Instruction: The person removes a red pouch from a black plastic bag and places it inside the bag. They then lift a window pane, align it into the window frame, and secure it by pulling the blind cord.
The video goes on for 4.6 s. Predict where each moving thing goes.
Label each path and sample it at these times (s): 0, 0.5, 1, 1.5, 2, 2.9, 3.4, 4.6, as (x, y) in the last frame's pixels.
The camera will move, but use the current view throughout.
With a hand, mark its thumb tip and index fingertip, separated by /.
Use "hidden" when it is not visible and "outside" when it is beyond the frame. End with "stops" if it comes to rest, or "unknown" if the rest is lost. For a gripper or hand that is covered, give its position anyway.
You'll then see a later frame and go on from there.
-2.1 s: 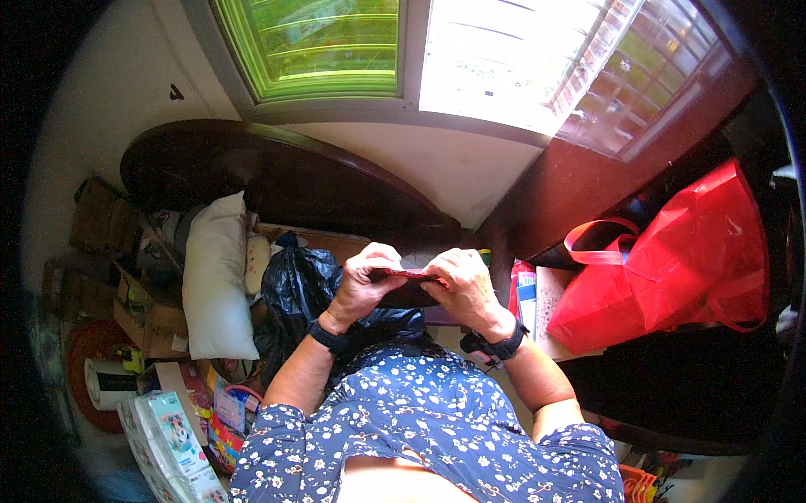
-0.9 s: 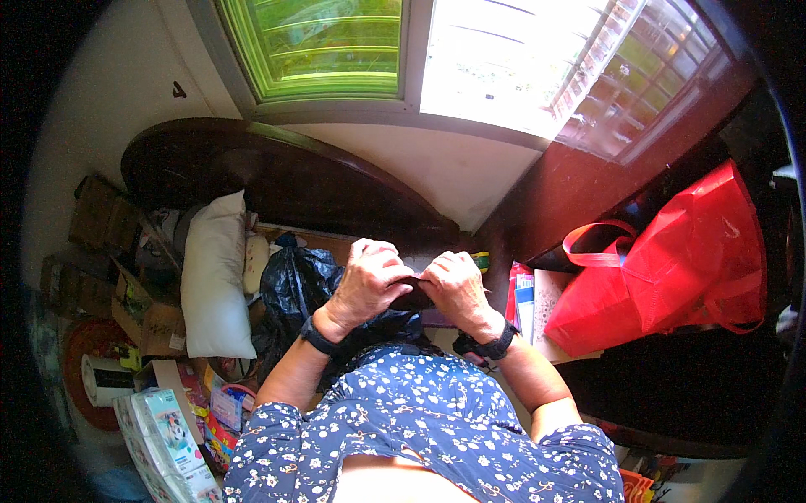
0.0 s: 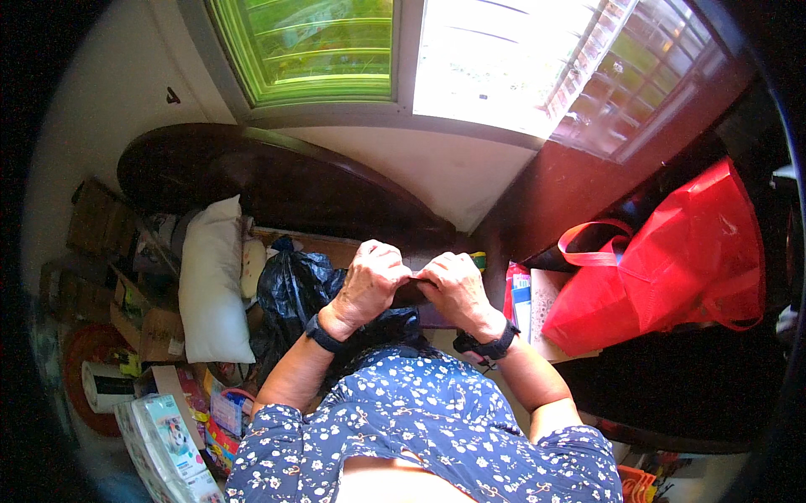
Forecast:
dark red pouch: (409, 289) (409, 292) (413, 293) (408, 289) (409, 293) (411, 295) (409, 288) (446, 277)
black plastic bag: (296, 298) (296, 298) (296, 298) (296, 298) (296, 298) (296, 298) (296, 298) (349, 306)
left hand: (407, 278)/(406, 276) (411, 280)/(411, 277) (413, 282)/(411, 280) (405, 279)/(405, 275) (412, 277)/(413, 273) (415, 281)/(414, 278) (395, 273)/(394, 270) (329, 291)/(302, 283)
right hand: (422, 285)/(425, 279) (420, 283)/(424, 279) (424, 283)/(431, 281) (431, 283)/(436, 278) (427, 283)/(432, 278) (427, 284)/(432, 280) (438, 281)/(445, 278) (489, 280)/(492, 277)

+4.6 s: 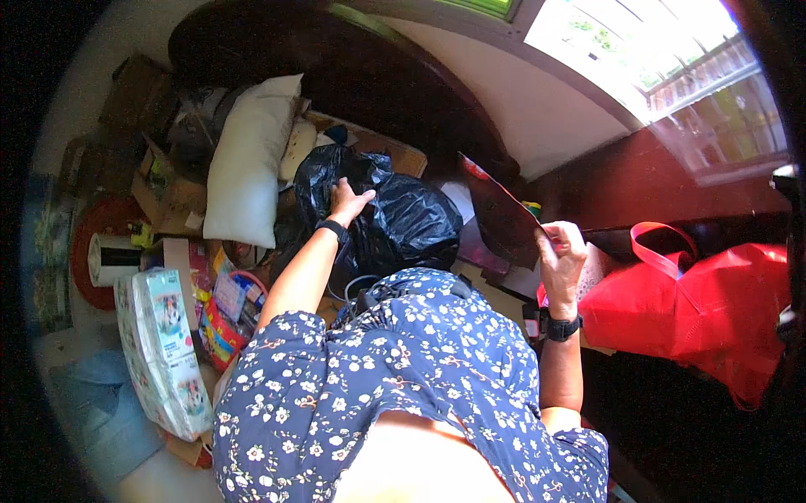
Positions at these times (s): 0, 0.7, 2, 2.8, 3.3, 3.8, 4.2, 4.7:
dark red pouch: (501, 214) (497, 221) (504, 206) (508, 184) (440, 170) (390, 119) stops
black plastic bag: (388, 211) (376, 212) (379, 175) (330, 175) (334, 194) (343, 196) (420, 192) (420, 192)
left hand: (373, 192)/(347, 176) (331, 194)/(300, 176) (306, 167)/(310, 148) (239, 179)/(248, 171) (258, 184)/(262, 184) (267, 182)/(270, 181) (269, 160)/(242, 158) (441, 80)/(433, 54)
right hand: (540, 234)/(545, 232) (541, 242)/(546, 240) (536, 235)/(542, 233) (541, 222)/(546, 222) (468, 177)/(475, 173) (536, 86)/(543, 73) (687, 122)/(700, 146) (682, 126)/(693, 142)

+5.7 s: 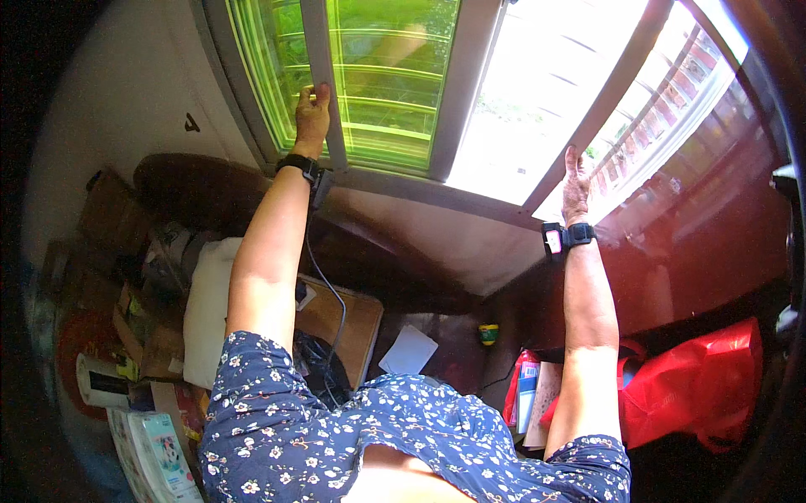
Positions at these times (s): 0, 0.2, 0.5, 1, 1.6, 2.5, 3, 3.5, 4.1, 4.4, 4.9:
gray-framed window screen: (472, 75) (475, 75) (478, 89) (463, 78) (476, 85) (474, 94) (478, 95) (447, 93) (442, 51) (446, 44) (492, 22)
left hand: (325, 84)/(321, 90) (326, 81)/(325, 90) (315, 99)/(323, 108) (308, 124)/(315, 122) (323, 144)/(333, 141) (330, 174)/(346, 175) (341, 187)/(356, 186) (334, 190)/(349, 188) (321, 186)/(339, 181) (320, 185)/(336, 181) (321, 170)/(340, 167)
right hand: (570, 147)/(569, 148) (576, 148)/(573, 146) (581, 168)/(571, 161) (561, 188)/(559, 181) (559, 208)/(553, 197) (560, 209)/(553, 201) (563, 215)/(554, 209) (546, 208)/(540, 204) (554, 207)/(545, 203) (558, 215)/(549, 213) (583, 227)/(574, 220)

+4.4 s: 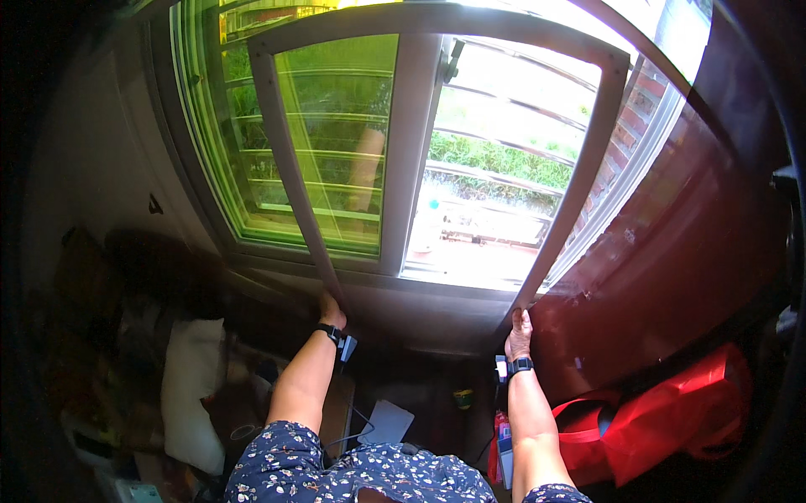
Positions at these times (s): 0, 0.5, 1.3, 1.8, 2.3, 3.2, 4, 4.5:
gray-framed window screen: (432, 182) (466, 171) (486, 235) (477, 263) (486, 273) (462, 282) (473, 301) (591, 350)
left hand: (324, 282)/(338, 278) (327, 274)/(343, 271) (337, 253)/(355, 248) (342, 241)/(359, 242) (346, 241)/(367, 247) (329, 263)/(345, 270) (377, 282)/(387, 289) (524, 345)/(525, 349)
right hand: (520, 311)/(514, 309) (540, 320)/(534, 313) (559, 318)/(550, 314) (566, 315)/(559, 306) (578, 312)/(570, 305) (524, 347)/(519, 342) (530, 402)/(523, 402) (652, 396)/(659, 391)

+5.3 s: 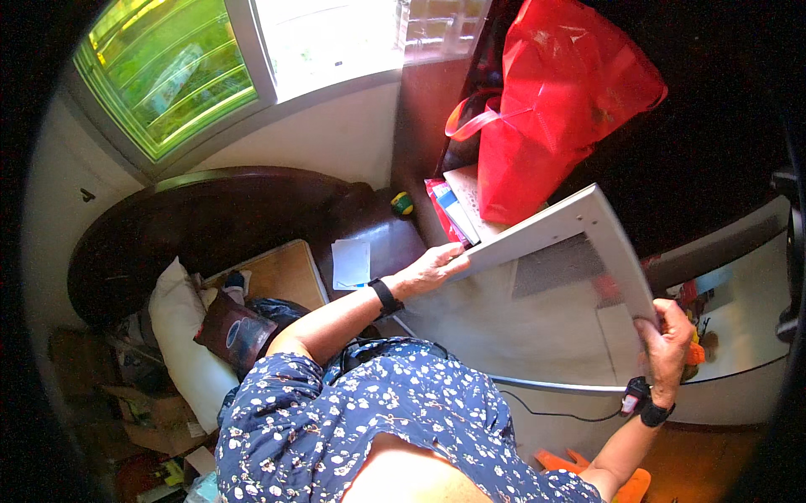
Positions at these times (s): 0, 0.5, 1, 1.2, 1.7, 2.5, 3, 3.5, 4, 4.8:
gray-framed window screen: (535, 302) (539, 307) (577, 305) (579, 304) (544, 316) (512, 370) (555, 385) (555, 385) hidden hidden
left hand: (467, 264)/(468, 261) (418, 252)/(411, 263) (409, 248)/(408, 252) (413, 255)/(412, 258) (352, 258)/(355, 267) (323, 261)/(327, 267) (372, 250)/(373, 255) (275, 167)/(277, 170) (295, 155)/(296, 156) (295, 158)/(296, 160)
right hand: (638, 322)/(649, 308) (576, 315)/(583, 309) (605, 314)/(608, 306) (610, 309)/(612, 301) (591, 317)/(596, 307) (551, 337)/(556, 318) (544, 195)/(545, 174) (350, 29)/(355, 26) (383, 5)/(382, 9) (388, 6)/outside

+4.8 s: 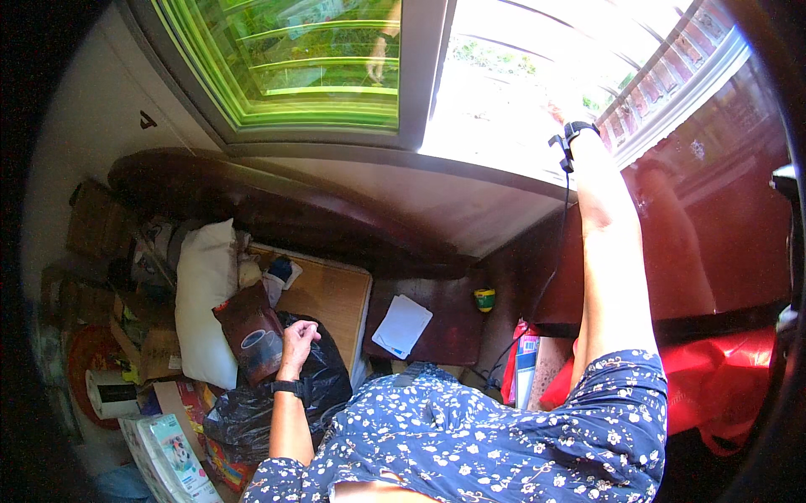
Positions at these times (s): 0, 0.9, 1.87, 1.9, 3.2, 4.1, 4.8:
green-tinted sliding window pane: (296, 60) (275, 84) (309, 83) (321, 96) (425, 92) (337, 130) (315, 159)
left hand: (315, 326)/(317, 325) (322, 246)/(318, 227) (181, 155)/(181, 149) (195, 153)/(186, 150) (290, 101)/(260, 104) (212, 185)/(191, 182) (187, 208)/(188, 202)
right hand: (558, 99)/(565, 76) (384, 114)/(411, 76) (458, 149)/(496, 122) (451, 146)/(492, 121) (524, 122)/(547, 113) (554, 211)/(548, 191) (560, 237)/(544, 209)

